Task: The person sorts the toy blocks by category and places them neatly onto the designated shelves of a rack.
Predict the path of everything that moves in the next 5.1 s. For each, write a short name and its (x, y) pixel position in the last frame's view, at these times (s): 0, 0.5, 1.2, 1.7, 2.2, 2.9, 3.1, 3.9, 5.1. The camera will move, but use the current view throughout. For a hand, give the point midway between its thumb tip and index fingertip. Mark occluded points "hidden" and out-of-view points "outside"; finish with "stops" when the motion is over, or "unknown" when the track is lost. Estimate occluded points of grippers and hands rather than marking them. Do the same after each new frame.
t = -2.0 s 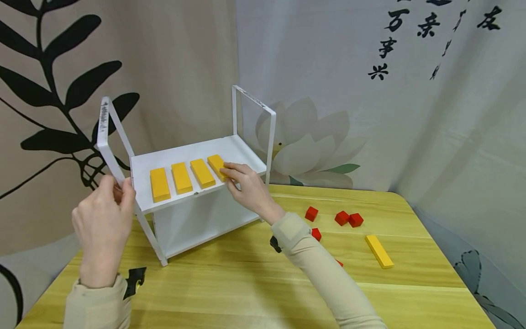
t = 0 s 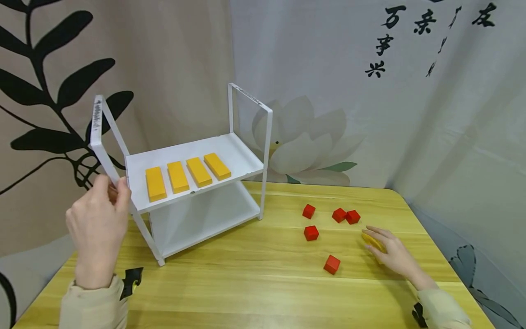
yellow rectangular block: (372, 243) (374, 246) (374, 246) (370, 244) (361, 235) (336, 214) (329, 208) (293, 186) (249, 170)
right hand: (359, 238) (365, 248) (367, 249) (364, 245) (354, 237) (331, 219) (322, 213) (288, 192) (244, 175)

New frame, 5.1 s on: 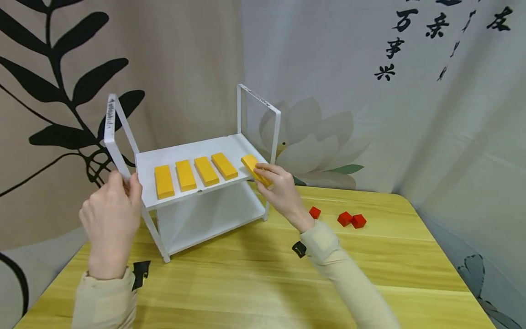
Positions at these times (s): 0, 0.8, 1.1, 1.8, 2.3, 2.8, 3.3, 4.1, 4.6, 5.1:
yellow rectangular block: (256, 170) (240, 165) (239, 165) stops
red cube: (315, 213) (315, 213) (315, 213) (315, 213) (315, 213) (315, 213) (315, 213) (312, 212) (304, 209) (288, 205)
right hand: (250, 176) (238, 168) (241, 168) (240, 167) (247, 175) (284, 198) (306, 213) (306, 212) (299, 210) (282, 207)

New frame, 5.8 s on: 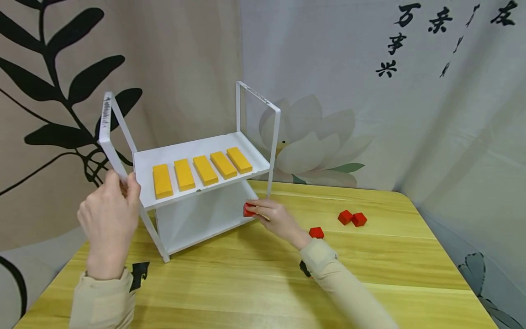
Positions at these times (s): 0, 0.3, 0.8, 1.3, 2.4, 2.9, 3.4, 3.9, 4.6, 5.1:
red cube: (249, 210) (232, 210) (210, 218) (189, 228) (179, 235) stops
right hand: (245, 212) (229, 213) (205, 219) (185, 227) (178, 230) (220, 221) (271, 219) (305, 226) (311, 234) (309, 233)

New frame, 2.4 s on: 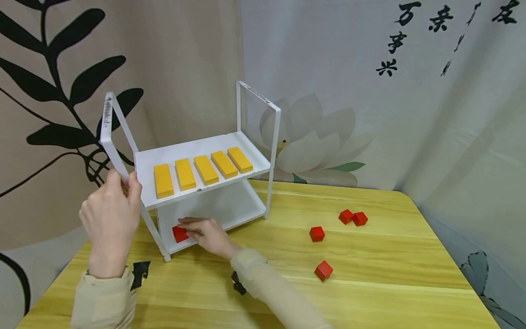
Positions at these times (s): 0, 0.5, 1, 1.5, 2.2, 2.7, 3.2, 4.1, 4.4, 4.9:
red cube: (317, 234) (317, 234) (317, 234) (317, 234) (316, 233) (314, 233) (304, 226) (266, 213) (252, 213) (232, 213)
right hand: (179, 229) (221, 220) (272, 218) (306, 226) (312, 233) (310, 232) (299, 226) (262, 213) (248, 215) (228, 213)

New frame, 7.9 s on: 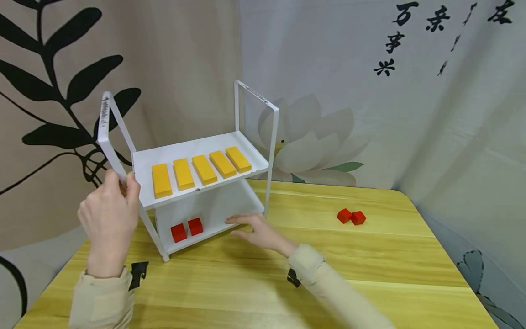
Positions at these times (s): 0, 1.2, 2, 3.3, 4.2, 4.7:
red cube: (319, 267) (319, 267) (320, 268) (304, 245) (280, 222) (262, 214)
right hand: (224, 228) (305, 257) (314, 270) (298, 247) (275, 225) (257, 217)

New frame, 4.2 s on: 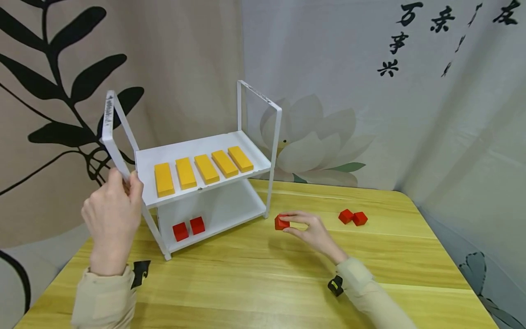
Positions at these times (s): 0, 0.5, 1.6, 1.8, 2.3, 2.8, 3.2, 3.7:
red cube: (282, 222) (263, 214) (216, 219) stops
right hand: (277, 224) (259, 216) (209, 221) (206, 221) (205, 221) (206, 221) (213, 221) (247, 215)

